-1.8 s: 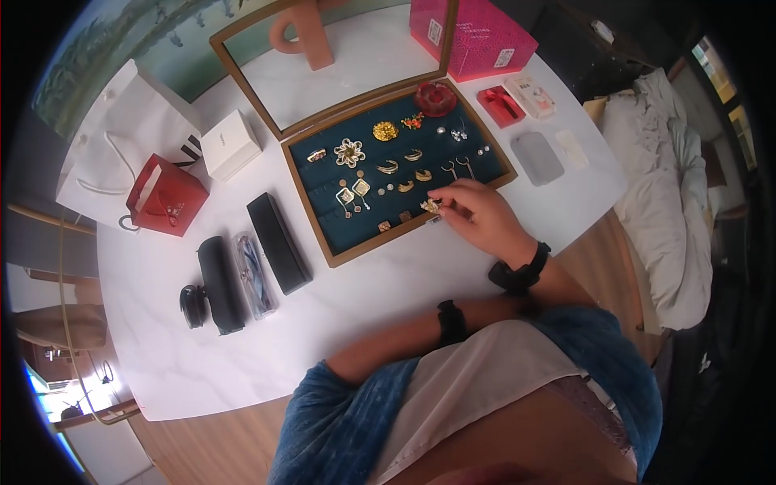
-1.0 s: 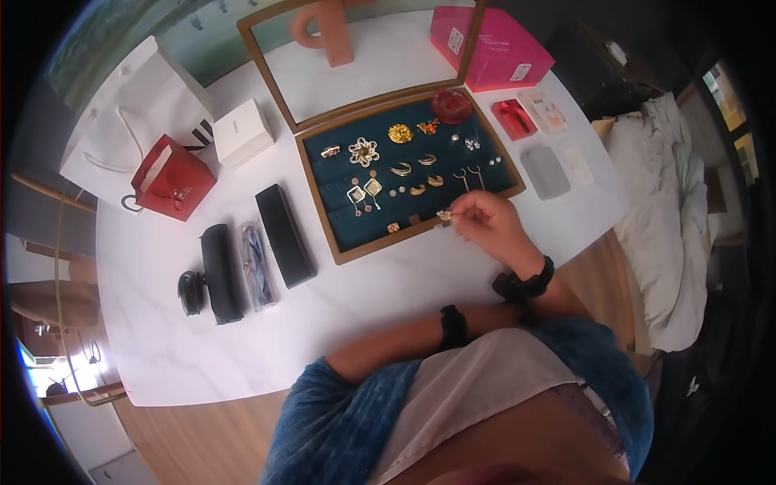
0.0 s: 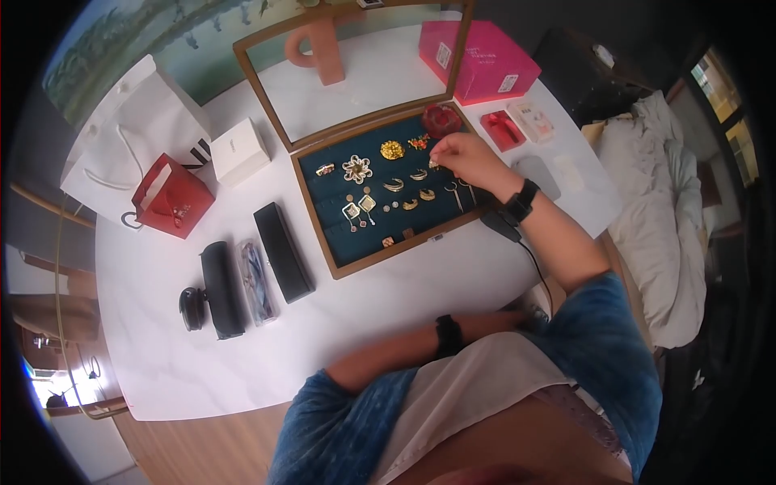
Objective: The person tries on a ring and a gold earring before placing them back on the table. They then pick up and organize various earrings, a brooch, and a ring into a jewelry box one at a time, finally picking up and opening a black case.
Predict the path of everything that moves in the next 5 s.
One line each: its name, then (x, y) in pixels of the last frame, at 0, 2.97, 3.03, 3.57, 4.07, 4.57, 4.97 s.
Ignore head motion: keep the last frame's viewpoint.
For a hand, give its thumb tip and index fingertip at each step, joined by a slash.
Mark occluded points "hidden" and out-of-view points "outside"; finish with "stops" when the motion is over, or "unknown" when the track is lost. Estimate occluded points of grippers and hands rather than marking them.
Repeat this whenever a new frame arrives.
teal square stud earring: (388, 241) hidden hidden hidden hidden (335, 206) (323, 203)
right hand: (433, 157)/(435, 156) (388, 240)/(387, 236) (385, 243)/(386, 238) (379, 242)/(381, 236) (385, 235)/(382, 232) (335, 204)/(340, 202) (324, 199)/(326, 198)

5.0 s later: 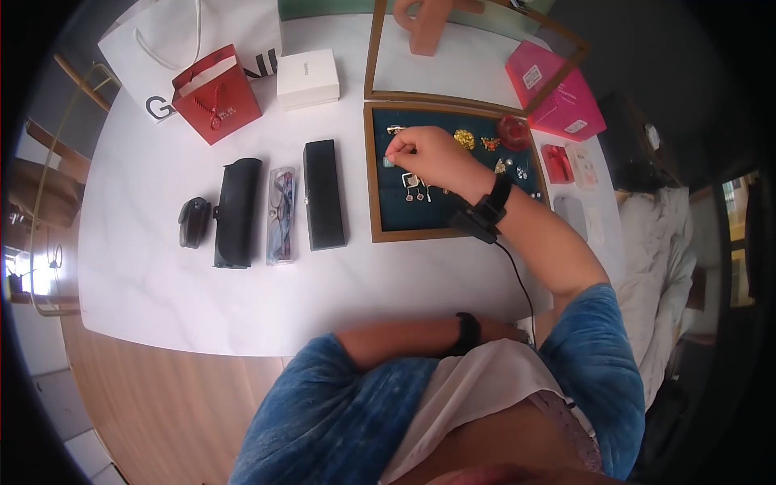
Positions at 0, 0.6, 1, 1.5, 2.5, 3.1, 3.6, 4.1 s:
teal square stud earring: (388, 161) (389, 171) (384, 162) (385, 182) (383, 169) (391, 167) hidden hidden
right hand: (392, 157)/(391, 158) (398, 173)/(394, 166) (391, 162)/(387, 156) (390, 163)/(388, 161) (387, 165)/(386, 162) (393, 160)/(389, 155) (392, 170)/(390, 163) (381, 159)/(382, 157)

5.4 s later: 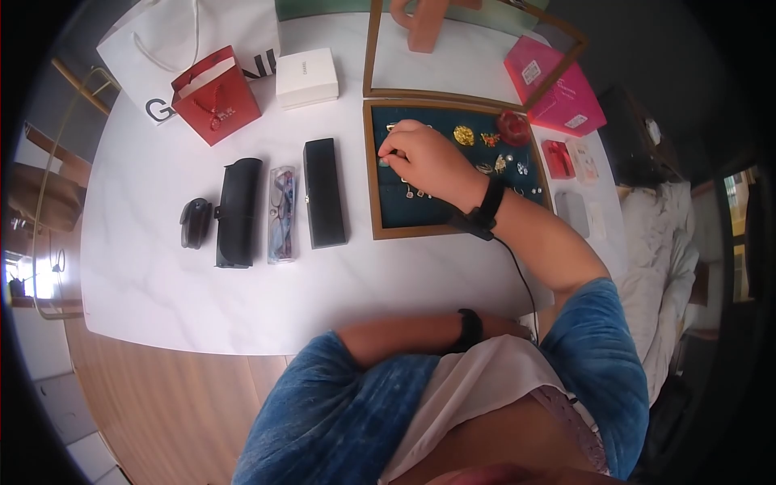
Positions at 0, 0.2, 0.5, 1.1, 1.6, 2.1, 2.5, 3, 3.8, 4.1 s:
teal square stud earring: hidden hidden hidden hidden hidden (458, 219) (458, 217) (457, 215) (396, 155) (392, 158)
right hand: (390, 155)/(387, 154) (389, 153)/(387, 150) (391, 166)/(387, 159) (388, 167)/(385, 160) (387, 162)/(384, 158) (437, 176)/(433, 169) (468, 234)/(461, 217) (461, 224)/(458, 209) (398, 154)/(401, 153) (395, 157)/(399, 156)

